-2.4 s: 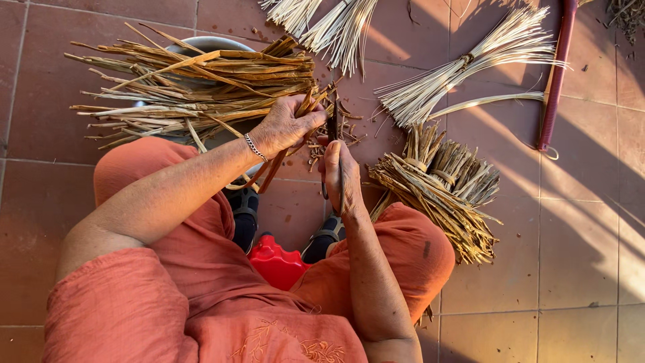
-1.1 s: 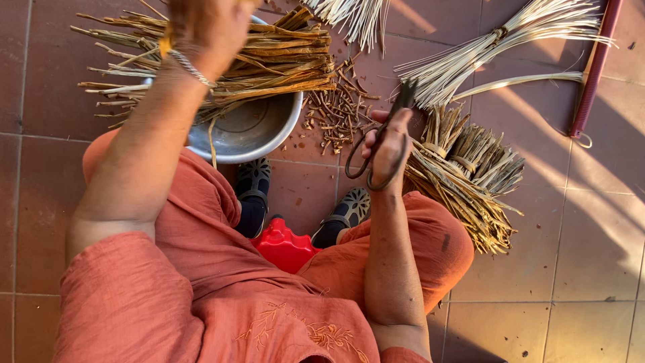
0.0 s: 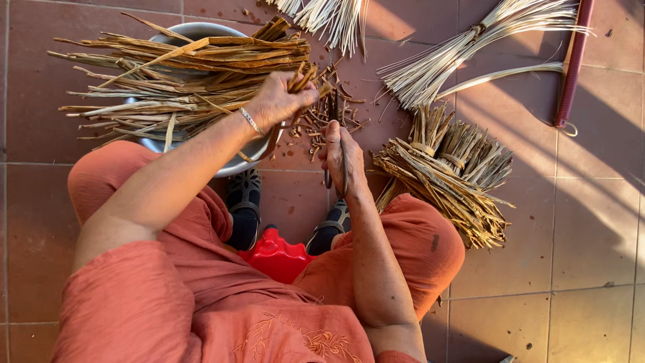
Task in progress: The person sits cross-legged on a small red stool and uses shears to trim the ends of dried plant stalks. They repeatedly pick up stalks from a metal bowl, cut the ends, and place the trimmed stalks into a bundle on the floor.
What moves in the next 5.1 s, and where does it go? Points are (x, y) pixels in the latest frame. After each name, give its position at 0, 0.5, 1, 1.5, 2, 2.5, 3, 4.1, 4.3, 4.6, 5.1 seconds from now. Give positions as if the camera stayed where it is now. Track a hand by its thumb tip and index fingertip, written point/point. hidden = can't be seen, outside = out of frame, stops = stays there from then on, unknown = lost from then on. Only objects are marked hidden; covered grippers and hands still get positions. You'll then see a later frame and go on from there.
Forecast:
black metal shears: (336, 136) (337, 140) (339, 138) (355, 140) (356, 135) (353, 138) (330, 139) (383, 138) (375, 136) (378, 133) (370, 136)
bunch of dried brown stalks: (289, 101) (295, 116) (298, 120) (171, 49) (243, 93) hidden hidden hidden hidden hidden hidden
bunch of dried brown stalks: hidden hidden hidden hidden hidden (252, 62) (277, 118) (223, 68) (215, 78) (253, 103) hidden
left hand: (315, 97)/(307, 100) (324, 108)/(322, 109) (328, 118)/(323, 119) (245, 32)/(238, 24) (293, 83)/(290, 72) (278, 30)/(275, 26) (317, 106)/(312, 103) (225, 8)/(236, 20) (264, 32)/(245, 21) (290, 114)/(290, 107) (315, 103)/(310, 94)
right hand: (334, 122)/(322, 135) (332, 131)/(323, 136) (346, 126)/(326, 131) (368, 124)/(340, 130) (364, 121)/(341, 128) (358, 122)/(337, 130) (330, 131)/(316, 128) (406, 126)/(367, 127) (396, 123)/(361, 125) (396, 120)/(363, 124) (377, 124)/(353, 130)

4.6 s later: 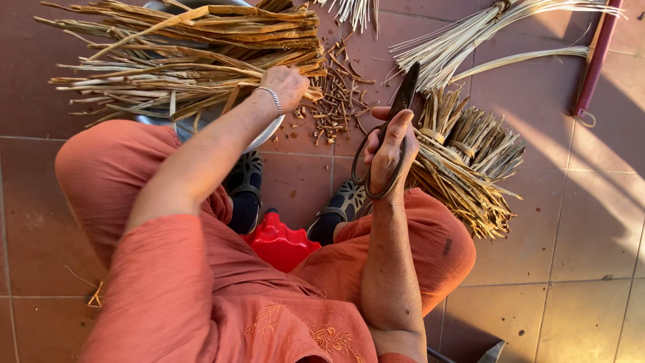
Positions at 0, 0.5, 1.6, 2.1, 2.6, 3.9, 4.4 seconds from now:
black metal shears: (390, 128) (381, 129) (348, 135) (356, 135) (380, 137) (351, 134) (349, 137)
bunch of dried brown stalks: hidden (271, 82) (296, 119) (298, 125) hidden hidden hidden
bunch of dried brown stalks: hidden hidden hidden hidden hidden (295, 101) (302, 115)
left hand: (296, 97)/(297, 89) (323, 87)/(318, 76) (330, 108)/(328, 105) (328, 115)/(327, 112) unknown
right hand: (411, 116)/(374, 116) (390, 118)/(363, 121) (342, 133)/(335, 130) (367, 129)/(341, 130) (393, 117)/(365, 113) (349, 119)/(338, 121) (345, 124)/(336, 128)

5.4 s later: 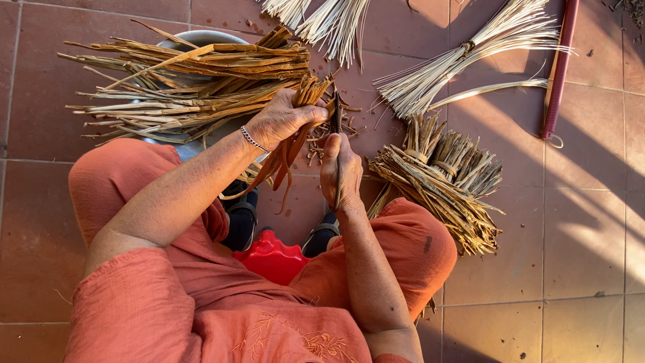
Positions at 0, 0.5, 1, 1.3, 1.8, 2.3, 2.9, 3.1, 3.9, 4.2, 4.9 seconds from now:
black metal shears: (338, 144) (355, 148) (336, 151) (341, 143) (342, 137) (326, 143) (324, 144) (324, 147) (327, 145) (360, 145) (359, 139)
bunch of dried brown stalks: (294, 129) (245, 83) (175, 48) (213, 84) hidden hidden hidden hidden hidden hidden hidden
bunch of dried brown stalks: hidden hidden hidden hidden (254, 80) (281, 124) (282, 126) (282, 129) (286, 133) (226, 89) (241, 96)
left hand: (324, 115)/(324, 115) (271, 46)/(269, 57) (241, 18)/(243, 16) (265, 60)/(271, 56) (296, 60)/(289, 59) (313, 104)/(312, 107) (311, 98)/(311, 105) (312, 103)/(311, 106) (315, 114)/(309, 118) (246, 25)/(249, 41) (288, 73)/(294, 69)
right hand: (336, 136)/(324, 143) (341, 134)/(349, 139) (318, 151)/(340, 141) (325, 145)/(345, 134) (334, 133)/(337, 129) (323, 145)/(317, 133) (318, 147)/(317, 131) (315, 149)/(318, 131) (328, 146)/(315, 140) (369, 136)/(347, 131) (364, 132)/(346, 131)

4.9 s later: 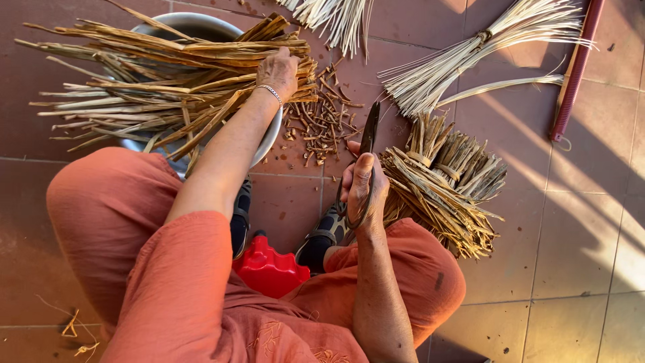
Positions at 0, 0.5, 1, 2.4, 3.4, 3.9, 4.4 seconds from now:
black metal shears: (364, 161) (354, 165) (329, 172) (364, 173) (361, 166) (338, 169) (334, 173)
bunch of dried brown stalks: hidden (262, 86) (276, 146) (171, 96) hidden hidden hidden
bunch of dried brown stalks: hidden hidden hidden hidden (243, 80) (257, 130) (282, 156)
left hand: (289, 69)/(295, 65) (302, 72)/(293, 59) (316, 126)/(313, 123) (226, 33)/(210, 30) (279, 80)/(277, 65) (308, 106)/(304, 107) (328, 131)/(324, 133)
right hand: (370, 158)/(350, 147) (349, 158)/(339, 149) (324, 173)/(319, 155) (372, 166)/(349, 154) (363, 162)/(346, 150) (337, 163)/(327, 153) (331, 173)/(324, 158)

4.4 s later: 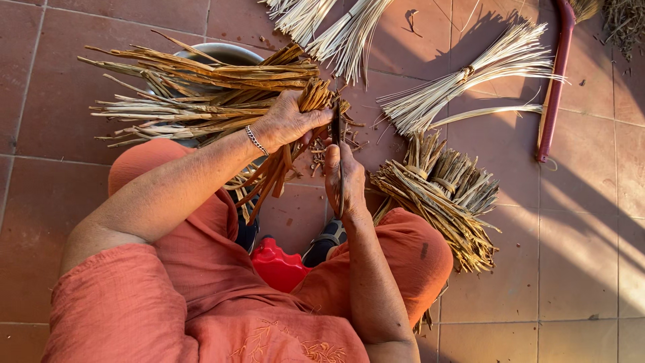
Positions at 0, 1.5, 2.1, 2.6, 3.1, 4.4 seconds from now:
black metal shears: (337, 151) (343, 153) (402, 164) (527, 274) (562, 335) (552, 309)
bunch of dried brown stalks: (292, 136) (290, 134) (325, 81) hidden hidden (430, 203)
left hand: (331, 114)/(328, 117) (329, 119)/(327, 120) (350, 68)/(351, 77) unknown
right hand: (334, 147)/(327, 142) (356, 149)/(332, 152) (393, 152)/(386, 149) (542, 263)/(535, 248) (579, 327)/(580, 312) (564, 299)/(559, 286)

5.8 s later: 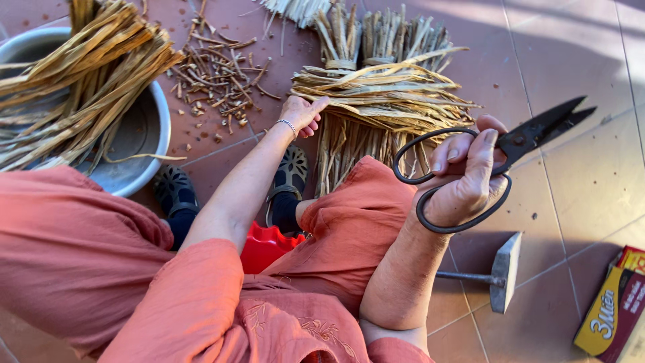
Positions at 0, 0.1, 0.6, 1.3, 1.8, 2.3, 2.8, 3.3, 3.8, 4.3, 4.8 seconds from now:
black metal shears: (489, 156) (465, 138) (294, 117) (255, 107) (228, 127) (223, 140) (223, 136) (218, 137) (283, 92) (260, 100) (255, 101)
single dried brown stalk: hidden hidden (130, 82) (138, 74) (163, 129) (168, 148) (168, 149) (168, 146) outside (141, 95) (145, 104)
left hand: (326, 100)/(314, 120) (310, 106)/(302, 120) (168, 70)/(161, 66) (164, 45)/(153, 24) (179, 98)/(184, 84) (181, 92)/(187, 89) (180, 95)/(188, 94) (183, 99)/(188, 105) (71, 40)/(62, 32) (190, 47)/(184, 36) (192, 48)/(187, 42)
right hand: (496, 134)/(484, 121) (467, 119)/(452, 108) (271, 126)/(290, 100) (223, 115)/(249, 79) (218, 128)/(216, 113) (202, 146)/(212, 110) (202, 147)/(219, 123) (204, 141)/(217, 134) (271, 72)/(261, 66) (233, 103)/(254, 84) (228, 102)/(250, 81)

